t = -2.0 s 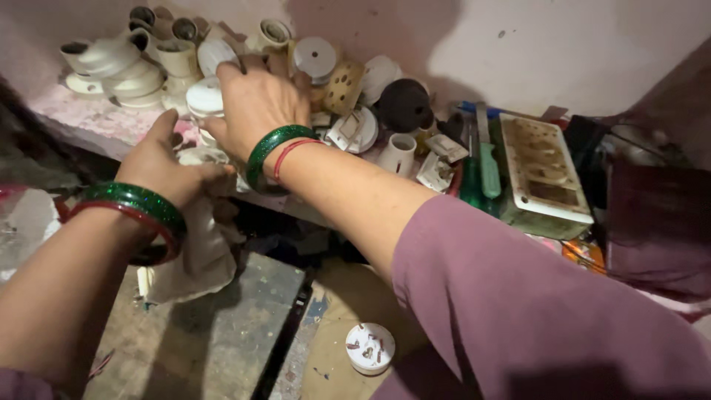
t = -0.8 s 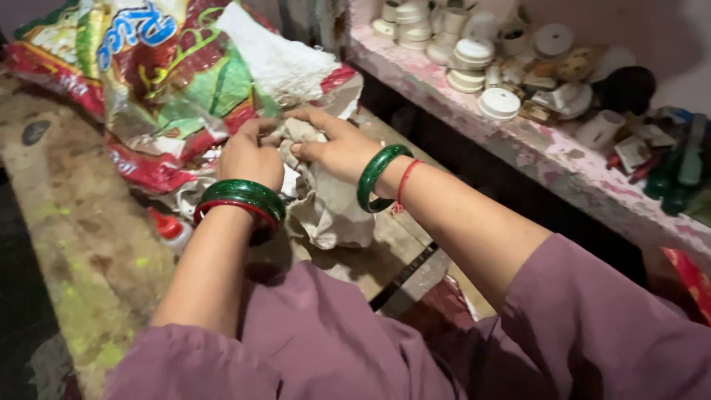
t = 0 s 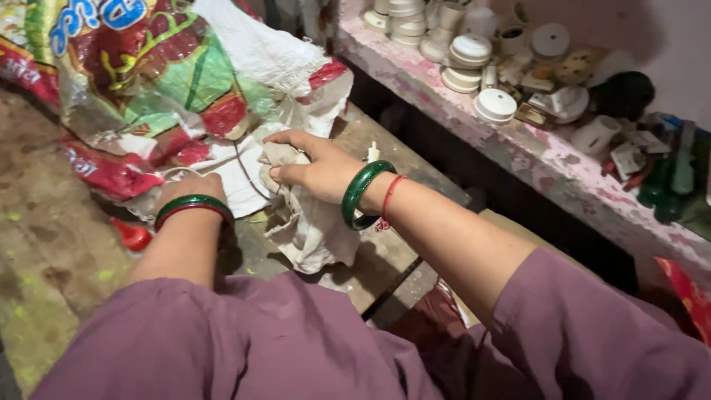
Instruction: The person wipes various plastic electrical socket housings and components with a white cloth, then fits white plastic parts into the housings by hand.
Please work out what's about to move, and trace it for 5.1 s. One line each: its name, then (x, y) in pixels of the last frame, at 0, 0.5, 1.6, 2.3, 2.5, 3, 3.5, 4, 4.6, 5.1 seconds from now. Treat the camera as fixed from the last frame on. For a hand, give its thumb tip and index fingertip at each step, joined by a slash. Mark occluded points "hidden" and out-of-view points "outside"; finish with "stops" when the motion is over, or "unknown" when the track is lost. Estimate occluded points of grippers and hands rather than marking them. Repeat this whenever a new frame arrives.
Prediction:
off-white wiping cloth: (306, 222) (330, 214) (335, 220) (357, 203) (372, 219) (371, 194) (359, 219) (346, 249) (329, 250) (336, 250)
white angled bulb holder: hidden hidden (279, 147) (344, 123) (324, 148) (301, 147) (294, 159) (308, 144) (302, 144) (316, 147)
left hand: (217, 189)/(204, 173) (205, 162)/(202, 150) (236, 124)/(259, 123) (265, 98)/(251, 79) (288, 63)/(315, 83) (272, 120)/(302, 115) (276, 146)/(293, 134) (285, 132)/(301, 127) (288, 128)/(301, 120) (292, 141)/(305, 129)
right hand: (272, 173)/(265, 145) (307, 163)/(301, 131) (309, 166)/(304, 131) (365, 117)/(353, 122) (355, 143)/(341, 149) (381, 109)/(374, 114) (319, 135)/(316, 130) (329, 140)/(331, 137) (320, 175)/(325, 160) (330, 172)/(335, 164)

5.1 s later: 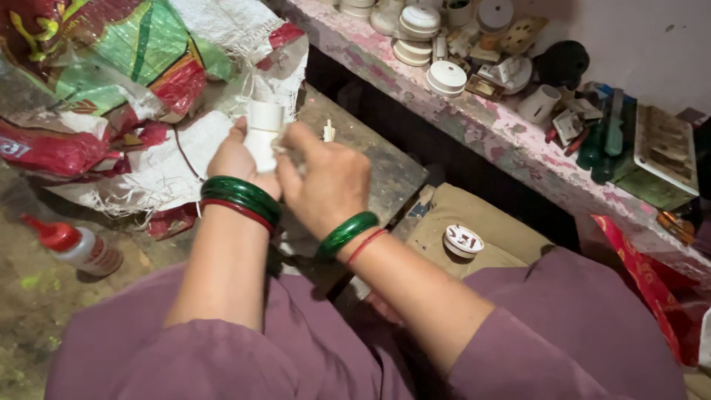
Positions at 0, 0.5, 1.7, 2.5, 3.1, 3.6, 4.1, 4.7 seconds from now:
off-white wiping cloth: (294, 239) (298, 235) (320, 218) (409, 201) (294, 124) (314, 219) (335, 212) (337, 211)
white angled bulb holder: (263, 133) (270, 137) (302, 143) (345, 160) (276, 139) (262, 132) (289, 135) (287, 135)
left hand: (236, 128)/(249, 114) (252, 131)/(264, 117) (266, 132)/(282, 122) (364, 128)/(354, 133) (285, 94)/(293, 111) (275, 95)/(278, 103) (313, 104)/(307, 108) (305, 107)/(296, 108)
right hand: (280, 156)/(286, 148) (283, 150)/(292, 142) (318, 142)/(332, 146) (367, 150)/(356, 156) (306, 161)/(291, 128) (288, 140)/(289, 125) (308, 118)/(311, 118) (309, 127)/(314, 123)

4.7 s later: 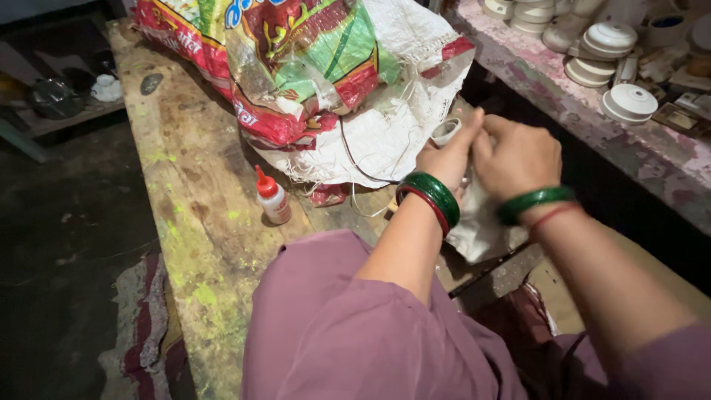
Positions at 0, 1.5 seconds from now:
off-white wiping cloth: (480, 222) (499, 211)
white angled bulb holder: (448, 138) (485, 135)
left hand: (477, 113)/(462, 113) (506, 151)/(474, 124)
right hand: (474, 133)/(477, 130) (523, 131)/(512, 134)

